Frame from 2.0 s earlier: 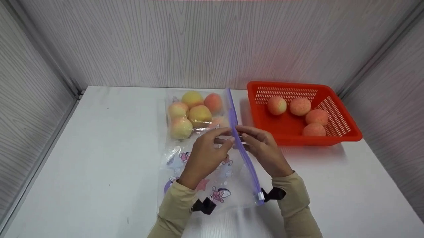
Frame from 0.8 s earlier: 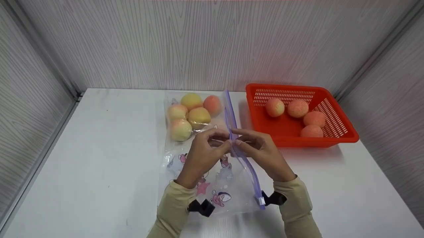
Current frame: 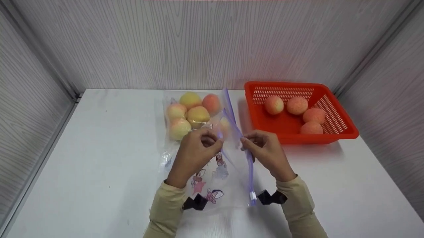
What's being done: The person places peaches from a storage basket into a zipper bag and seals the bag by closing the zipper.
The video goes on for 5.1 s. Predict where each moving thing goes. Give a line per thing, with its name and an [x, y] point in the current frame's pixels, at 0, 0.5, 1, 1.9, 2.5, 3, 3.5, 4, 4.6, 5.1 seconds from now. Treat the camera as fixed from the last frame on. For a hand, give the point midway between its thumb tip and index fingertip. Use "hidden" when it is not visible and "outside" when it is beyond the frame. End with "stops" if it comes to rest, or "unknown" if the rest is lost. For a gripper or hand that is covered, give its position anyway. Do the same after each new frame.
pink-yellow peach: [311, 130] [311, 130] [311, 130] [311, 130] [309, 129] [311, 120] [289, 100] [253, 124] [244, 135] [236, 140]
left hand: [218, 139] [186, 138] [193, 138] [211, 137] stops
right hand: [238, 137] [254, 137] [259, 136] [317, 89] [303, 124] [305, 116] [289, 96] [256, 118] [243, 130] [242, 131]

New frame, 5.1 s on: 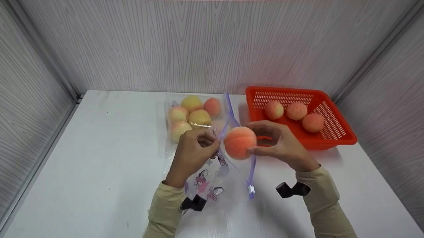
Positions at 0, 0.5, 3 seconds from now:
pink-yellow peach: [240, 143] [191, 175] [194, 167]
left hand: [216, 140] [214, 136] [205, 133]
right hand: [245, 135] [254, 125] unknown

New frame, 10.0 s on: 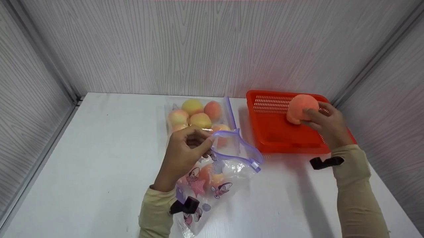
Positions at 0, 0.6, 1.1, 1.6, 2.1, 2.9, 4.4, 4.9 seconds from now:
pink-yellow peach: [303, 108] [273, 115] [253, 138] [228, 156] [232, 163] stops
right hand: [304, 104] [275, 111] [255, 134] [255, 135] [304, 89] [296, 108] unknown

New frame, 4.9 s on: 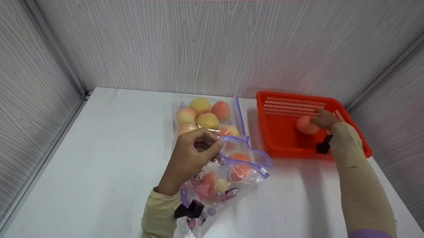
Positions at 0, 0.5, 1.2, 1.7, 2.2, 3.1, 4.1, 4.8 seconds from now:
pink-yellow peach: [307, 124] [307, 134] [307, 138] [306, 127] [313, 105] [273, 137] [240, 154] [234, 193]
right hand: [306, 116] [306, 124] [302, 131] [303, 119] [314, 99] [276, 130] [259, 143] [257, 157]

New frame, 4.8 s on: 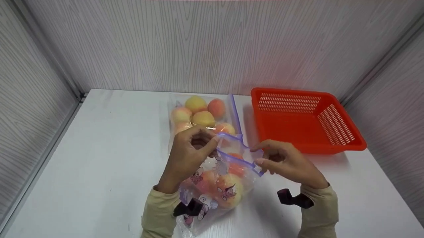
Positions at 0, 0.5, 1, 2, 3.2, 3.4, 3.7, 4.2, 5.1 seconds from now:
clear zipper bag with cartoon prints: [215, 180] [215, 179] [216, 172] [216, 160] [225, 153] [223, 154] [224, 156] [225, 159] [217, 160]
left hand: [216, 137] [215, 136] [206, 130] [181, 109] [168, 117] [167, 118] [167, 121] [264, 128] [272, 130]
right hand: [251, 154] [242, 168] [245, 145] [256, 135] [286, 122] [284, 124] stops

